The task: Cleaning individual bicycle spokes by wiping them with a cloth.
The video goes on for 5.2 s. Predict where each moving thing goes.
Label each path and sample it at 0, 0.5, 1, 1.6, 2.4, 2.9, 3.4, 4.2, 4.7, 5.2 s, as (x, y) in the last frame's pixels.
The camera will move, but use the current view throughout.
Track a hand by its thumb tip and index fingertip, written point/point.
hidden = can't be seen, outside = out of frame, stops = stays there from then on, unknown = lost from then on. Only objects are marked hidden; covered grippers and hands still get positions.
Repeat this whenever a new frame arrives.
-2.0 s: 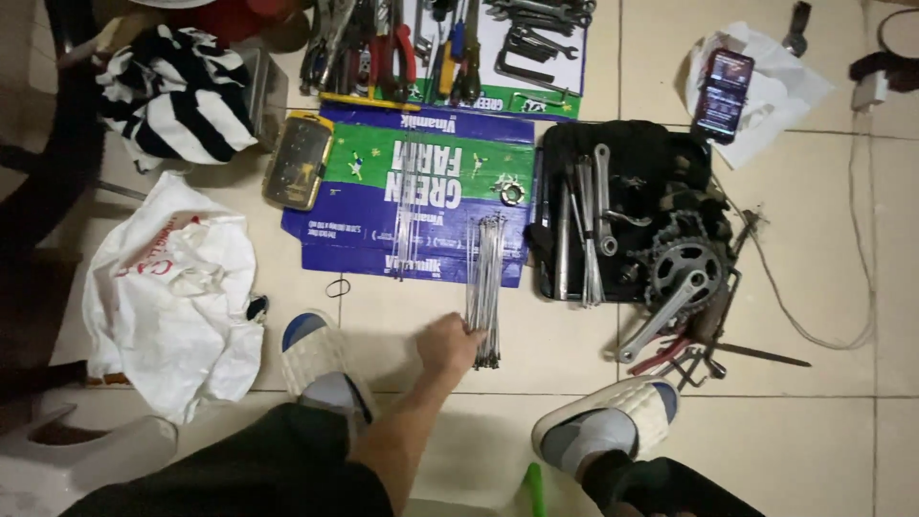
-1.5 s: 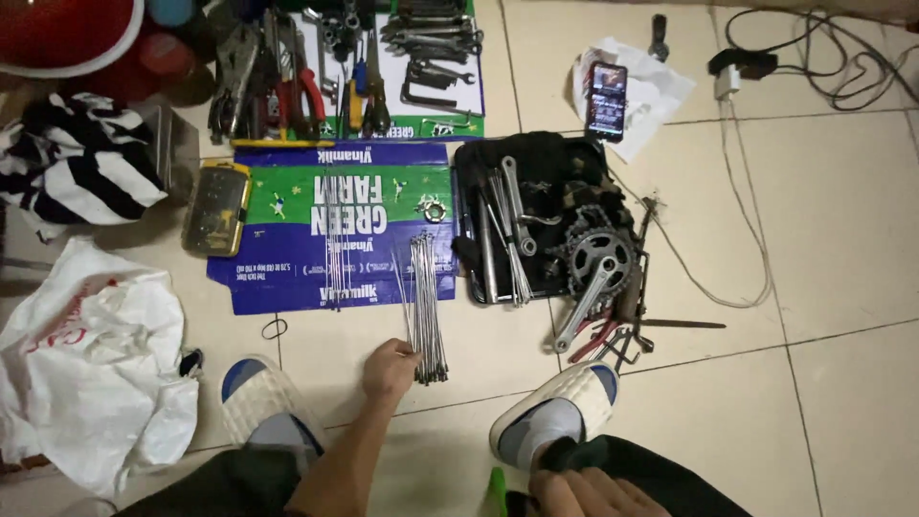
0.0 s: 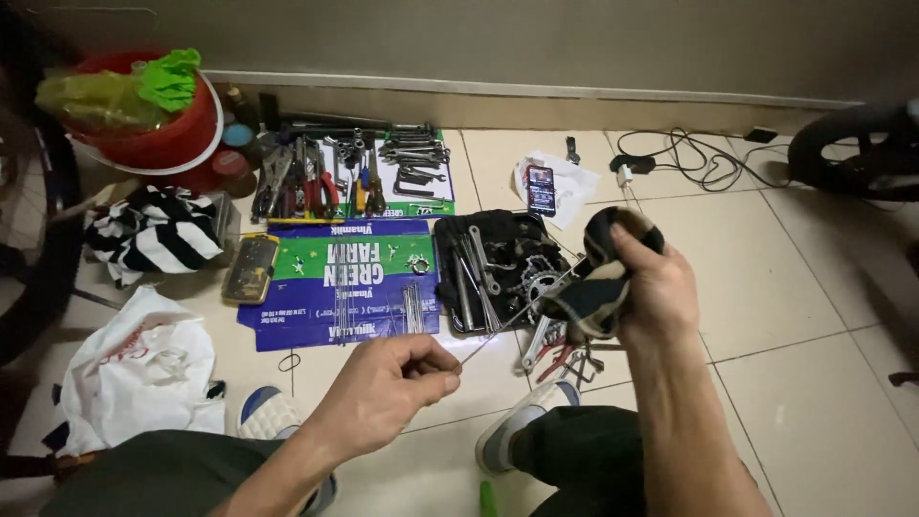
thin silver bicycle spoke: (527, 307) (546, 278) (551, 253) (547, 287) (542, 267) (481, 273) (447, 287) (412, 265) (399, 262) (440, 275)
black and beige striped cloth: (600, 280) (570, 299) (499, 373) (572, 314) (508, 367) (489, 406) (494, 413) (468, 408) (479, 401) (468, 339)
left hand: (456, 381)/(456, 382) (464, 355)/(455, 358) (472, 347)/(484, 344) (456, 356)/(459, 360) (471, 365)/(468, 367) (485, 311)/(484, 286) (464, 302)/(461, 287) (426, 279)/(419, 273) (413, 272)/(405, 267) (402, 266)/(392, 269)
right hand: (614, 232)/(618, 220) (574, 254)/(571, 237) (490, 328)/(487, 322) (576, 264)/(576, 243) (500, 328)/(489, 316) (470, 377)/(462, 371) (471, 383)/(458, 376) (463, 416)/(448, 384) (465, 409)/(456, 367) (488, 294)/(479, 278)

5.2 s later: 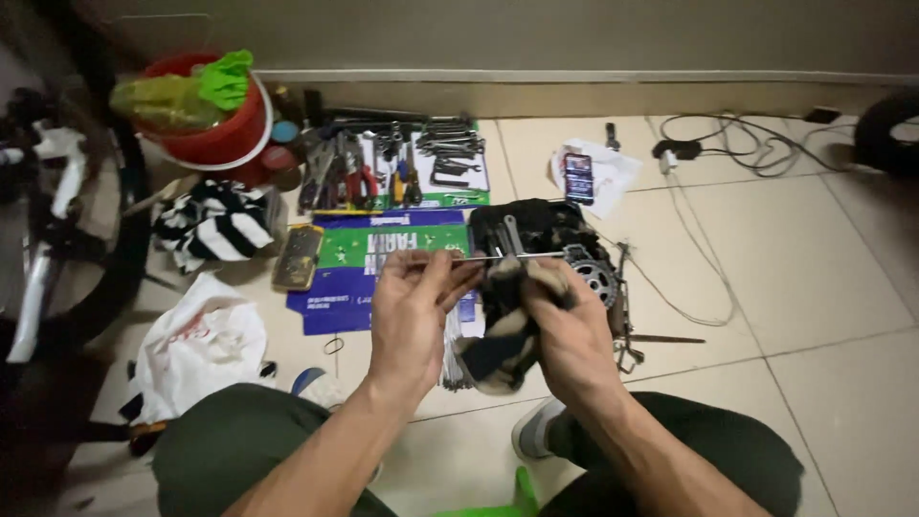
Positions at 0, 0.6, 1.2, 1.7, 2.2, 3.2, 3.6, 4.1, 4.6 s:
thin silver bicycle spoke: (481, 260) (499, 270) (409, 250) (366, 226) (380, 234) (392, 222) (392, 219) (380, 226) (384, 222)
black and beige striped cloth: (508, 323) (539, 305) (559, 300) (568, 321) (540, 357) (543, 369) (537, 353) (536, 370) (546, 369)
left hand: (444, 251)/(435, 254) (465, 269)/(457, 271) (419, 245)/(408, 241) (395, 230)/(386, 220) (399, 235)/(394, 221) (466, 271)/(467, 250) (461, 266)/(460, 250) (504, 296)/(494, 273) (485, 290)/(477, 267)
right hand: (528, 279)/(519, 264) (552, 264)/(554, 252) (559, 279)/(552, 245) (562, 304)/(544, 276) (527, 305)/(513, 296) (535, 318)/(524, 313) (524, 339)/(520, 309) (532, 336)/(519, 321) (545, 319)/(546, 284)

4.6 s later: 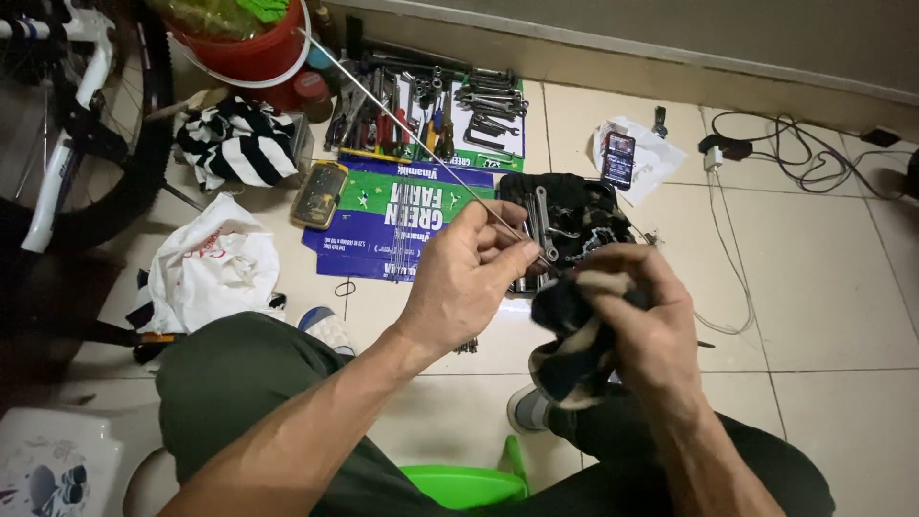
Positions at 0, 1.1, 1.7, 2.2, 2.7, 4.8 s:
thin silver bicycle spoke: (434, 157) (467, 148) (514, 165) (460, 141) (632, 193) (402, 219)
black and beige striped cloth: (577, 337) (564, 354) (575, 333) (579, 334) (576, 301) hidden
left hand: (530, 246)/(523, 221) (538, 263)/(539, 236) (533, 259)/(548, 226) (503, 225)/(514, 203) (549, 290)/(568, 284) (398, 260)/(393, 259)
right hand: (585, 287)/(594, 251) (559, 284)/(553, 282) (578, 274)/(573, 273) (591, 271)/(591, 269) (648, 248)/(579, 237) unknown

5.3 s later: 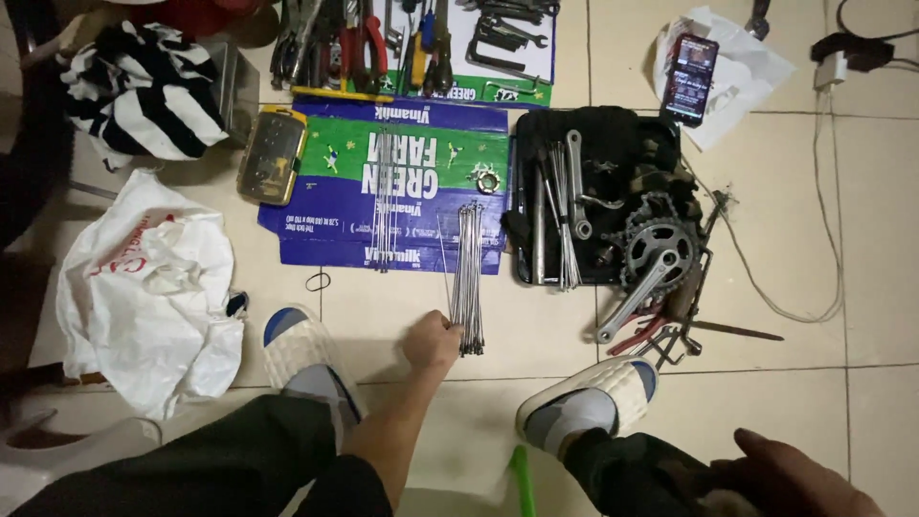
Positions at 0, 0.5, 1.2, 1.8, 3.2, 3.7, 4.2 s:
thin silver bicycle spoke: (447, 287) (444, 274) (733, 314) (607, 266) outside (822, 304) (792, 422)
black and beige striped cloth: hidden (744, 498) outside (648, 477) outside outside outside
left hand: (463, 328)/(449, 330) (453, 316)/(448, 317) (716, 477)/(719, 466) (576, 499)/(568, 510) outside outside outside

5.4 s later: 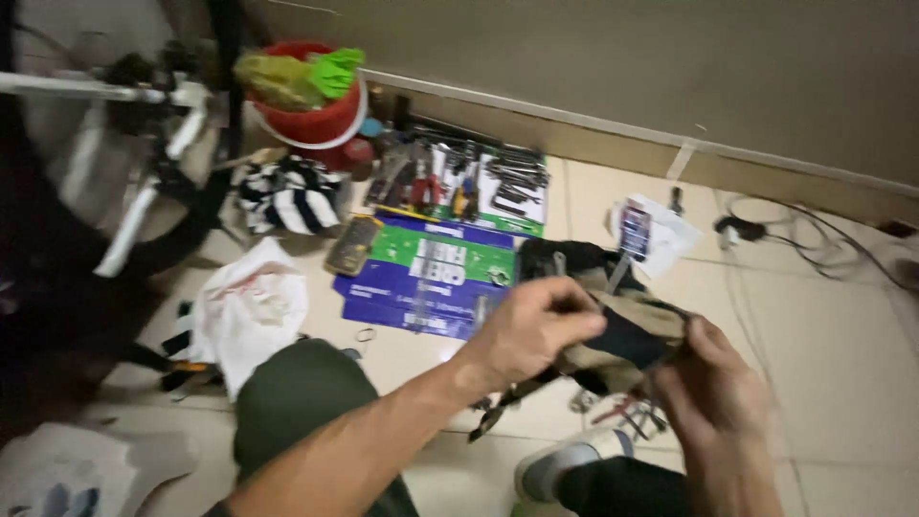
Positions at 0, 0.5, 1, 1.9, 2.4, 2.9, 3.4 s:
thin silver bicycle spoke: (620, 270) (647, 217) (677, 257) (705, 344) (685, 339) (709, 290) (680, 341)
black and beige striped cloth: (610, 342) (594, 349) (648, 312) (721, 315) (682, 331) (646, 336) (701, 326)
left hand: (600, 321)/(597, 326) (599, 316)/(597, 318) (608, 338)/(612, 339) (607, 394)/(602, 410) (605, 386)/(602, 390) (603, 365)/(619, 374) (591, 401)/(590, 414)
right hand: (688, 320)/(666, 312) (600, 364)/(592, 351) (703, 344)/(653, 335) (775, 299)/(778, 287) (747, 300)/(743, 280) (657, 321)/(654, 314) (731, 312)/(713, 289)

